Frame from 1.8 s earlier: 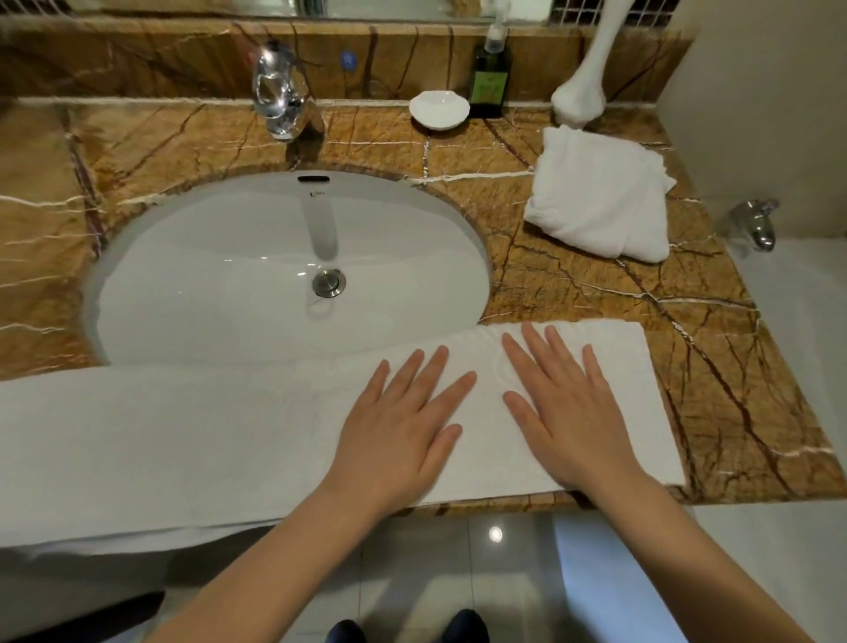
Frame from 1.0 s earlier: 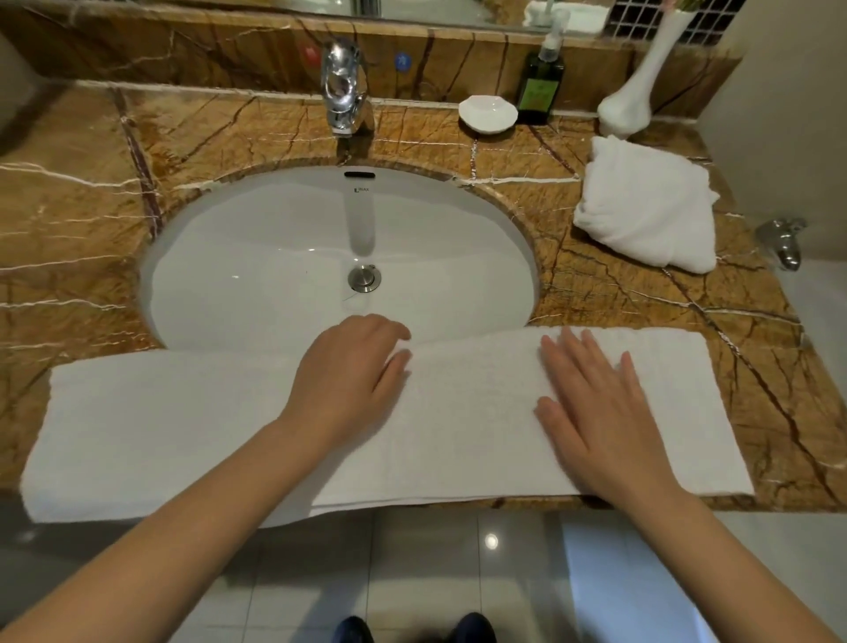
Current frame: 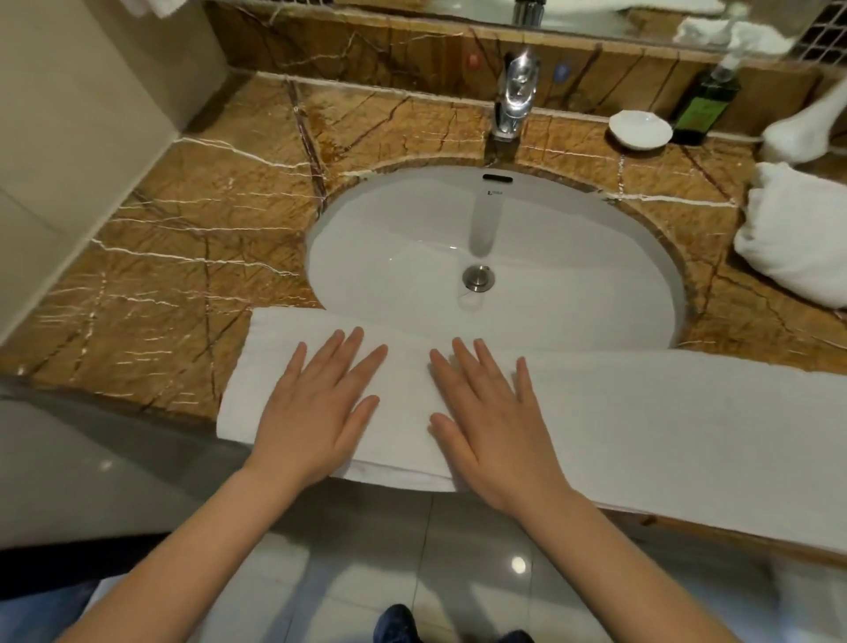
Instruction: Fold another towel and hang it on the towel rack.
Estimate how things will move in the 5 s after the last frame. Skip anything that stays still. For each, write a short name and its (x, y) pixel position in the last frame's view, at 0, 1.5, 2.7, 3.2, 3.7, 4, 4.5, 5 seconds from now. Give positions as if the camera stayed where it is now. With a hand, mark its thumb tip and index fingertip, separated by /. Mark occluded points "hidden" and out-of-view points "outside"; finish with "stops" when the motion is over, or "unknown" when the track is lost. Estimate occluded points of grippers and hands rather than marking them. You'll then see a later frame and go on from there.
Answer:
white hand towel: (576, 427) (436, 425) (457, 424) (490, 417) (511, 412) (523, 412) (541, 418) (536, 417)
left hand: (374, 391)/(380, 344) (236, 430)/(254, 401) (267, 418)/(266, 401) (328, 422)/(339, 389) (296, 413)/(320, 385) (376, 436)/(399, 373) (397, 440)/(429, 379) (381, 429)/(412, 385)
right hand: (436, 410)/(435, 350) (293, 357)/(301, 360) (312, 420)/(304, 410) (374, 425)/(369, 414) (441, 450)/(432, 434) (444, 441)/(441, 432) (446, 454)/(442, 442) (514, 460)/(520, 476)

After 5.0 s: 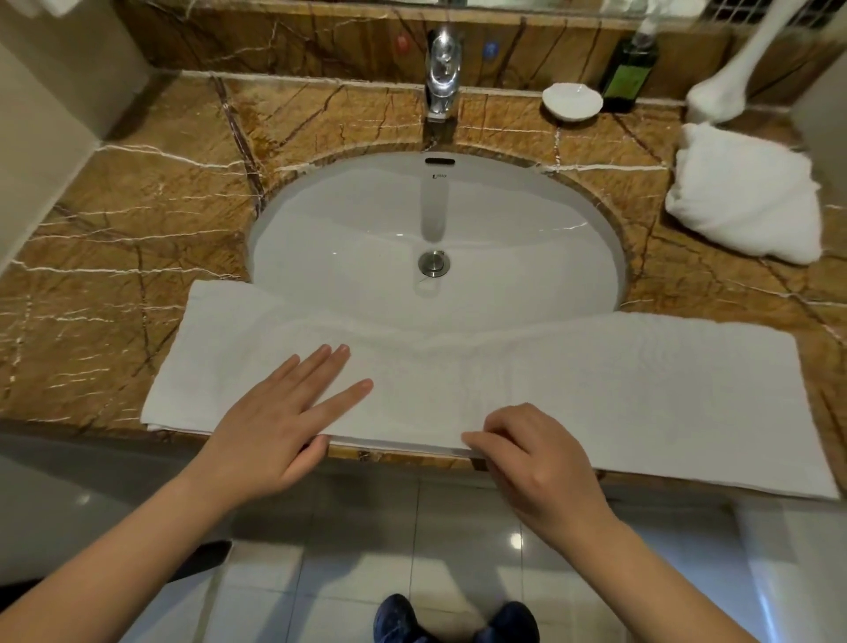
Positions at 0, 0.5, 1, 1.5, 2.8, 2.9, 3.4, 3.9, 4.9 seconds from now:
white hand towel: (476, 388) (468, 396) (467, 393) (460, 391) (474, 390) (474, 390) (471, 389) (486, 384) (669, 49)
left hand: (333, 421)/(362, 373) (328, 446)/(344, 401) (351, 363)/(354, 319) (294, 350)/(292, 309) (458, 332)/(467, 313) (468, 326)/(482, 300) (464, 353)/(452, 327) (473, 339)/(462, 335) outside
right hand: (461, 434)/(473, 449) (542, 408)/(527, 367) (561, 408)/(582, 349) (624, 378)/(644, 331) (570, 393)/(557, 432) (581, 412)/(567, 464) (494, 423)/(473, 475) (515, 441)/(499, 466) outside

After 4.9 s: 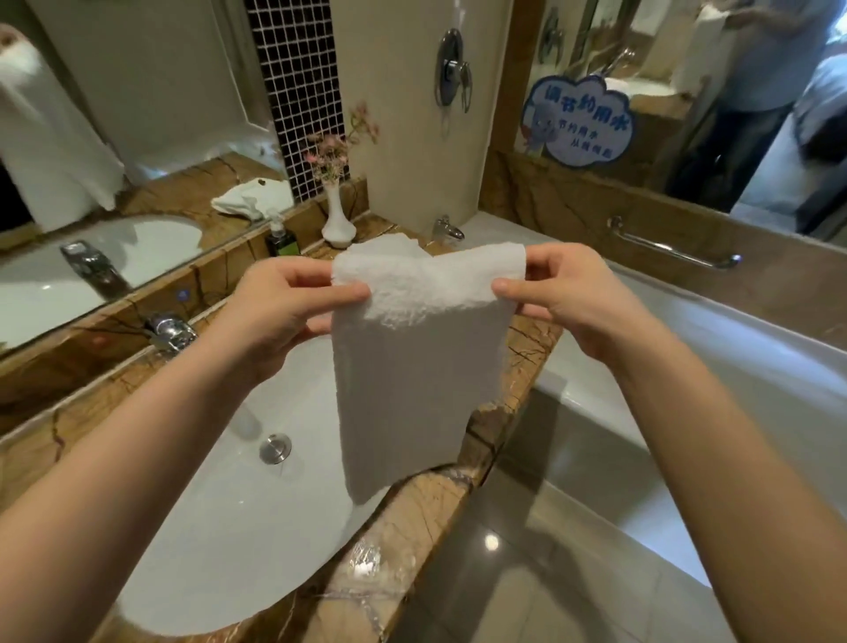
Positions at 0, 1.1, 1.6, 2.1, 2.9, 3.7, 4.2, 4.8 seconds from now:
white hand towel: (421, 358) (212, 49) outside hidden hidden hidden hidden hidden
left hand: (368, 290)/(372, 277) outside unknown
right hand: (487, 288)/(485, 265) outside unknown

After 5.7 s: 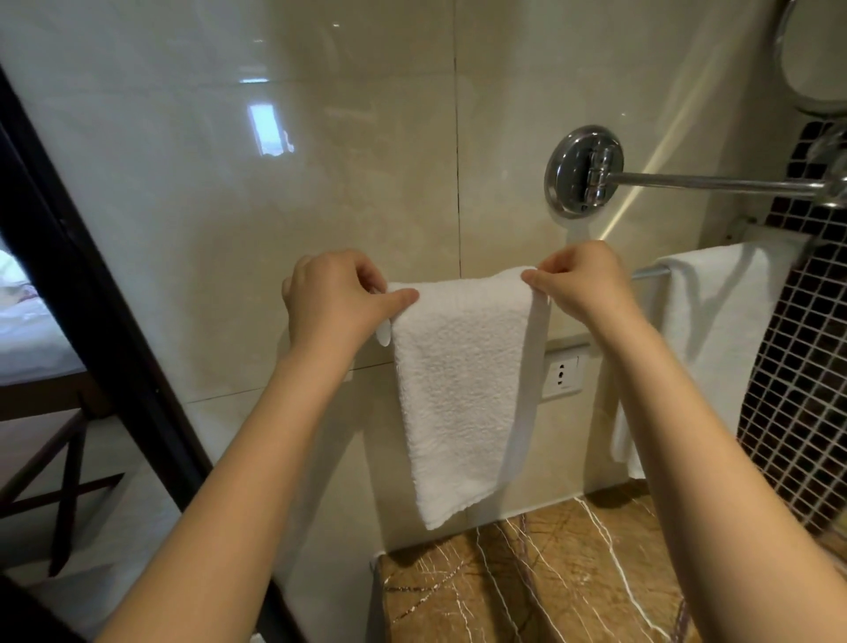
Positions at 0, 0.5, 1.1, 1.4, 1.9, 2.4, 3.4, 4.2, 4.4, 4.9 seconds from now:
white hand towel: (467, 384) (471, 403) (471, 393) (467, 393) (469, 386) (469, 383) (458, 369) (461, 366) (460, 364) (456, 355)
left hand: (414, 287)/(383, 290) (429, 315)/(421, 300) (415, 355)/(421, 363) (415, 355)/(420, 379) (411, 388)/(428, 393) (427, 406)/(435, 416) (458, 493)/(438, 469) (454, 504)/(446, 486) (447, 502)/(422, 488) (447, 508)/(437, 482)
right hand: (522, 270)/(529, 274) (499, 290)/(490, 279) (522, 333)/(516, 333) (518, 330)/(522, 346) (521, 372)/(530, 399) (517, 394)/(516, 407) (496, 484)/(495, 468) (506, 474)/(505, 473) (503, 475)/(505, 473) (499, 482)/(505, 467)

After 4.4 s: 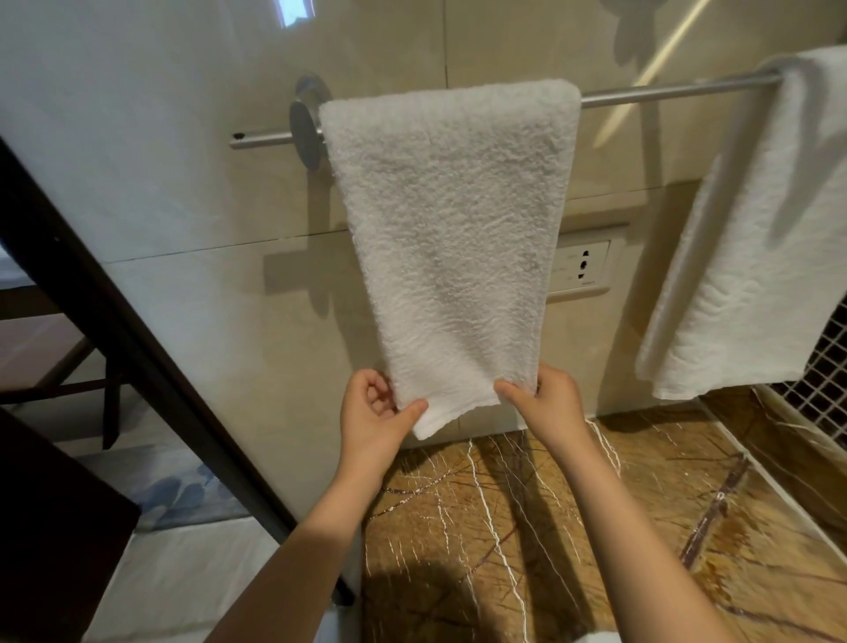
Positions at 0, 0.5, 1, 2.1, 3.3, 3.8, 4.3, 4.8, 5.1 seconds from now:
white hand towel: (454, 245) (449, 233) (445, 234) (457, 259) (482, 240) (521, 242) (564, 240) (600, 234) (631, 235)
left hand: (424, 404)/(395, 386) (425, 411)/(415, 382) (420, 409)/(420, 402) (329, 255)/(325, 234) (392, 122)/(390, 99) (439, 115)/(441, 93) (498, 105)/(501, 87) (550, 93)/(552, 74) (579, 88)/(583, 69)
right hand: (496, 381)/(499, 379) (490, 388)/(498, 372) (495, 394)/(501, 372) (399, 423)/(390, 421) (429, 413)/(423, 434) (455, 406)/(451, 432) (487, 404)/(483, 430) (520, 400)/(509, 417) (539, 399)/(530, 418)

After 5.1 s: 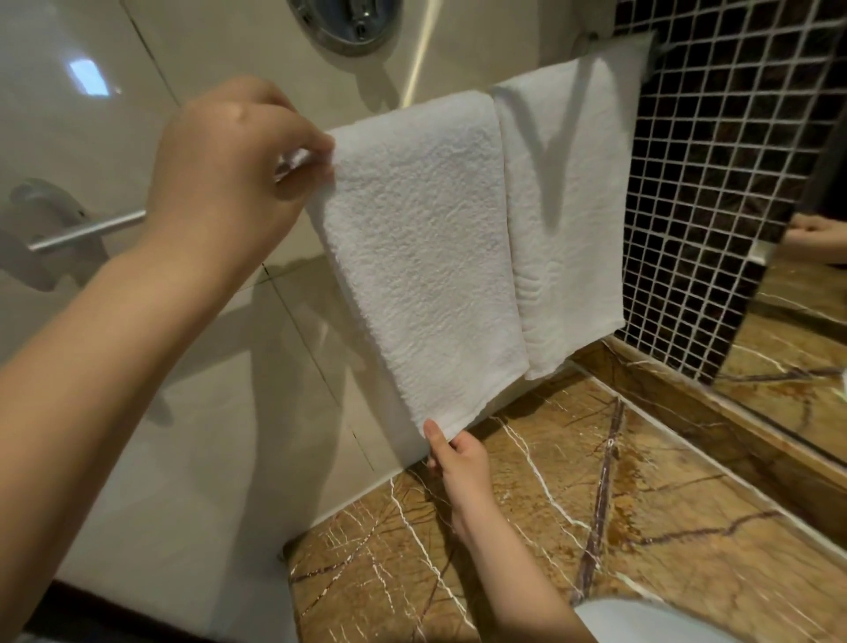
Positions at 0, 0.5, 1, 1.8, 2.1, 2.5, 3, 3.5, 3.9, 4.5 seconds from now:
white hand towel: (423, 259) (431, 255) (427, 259) outside outside outside outside hidden hidden hidden
left hand: (316, 145)/(319, 127) (319, 150)/(325, 129) (317, 153)/(323, 134) (85, 77)/outside outside outside unknown
right hand: (423, 422)/(422, 443) (425, 422)/(423, 444) (431, 434)/(449, 467) (172, 74)/outside (112, 46)/outside (332, 85)/outside unknown

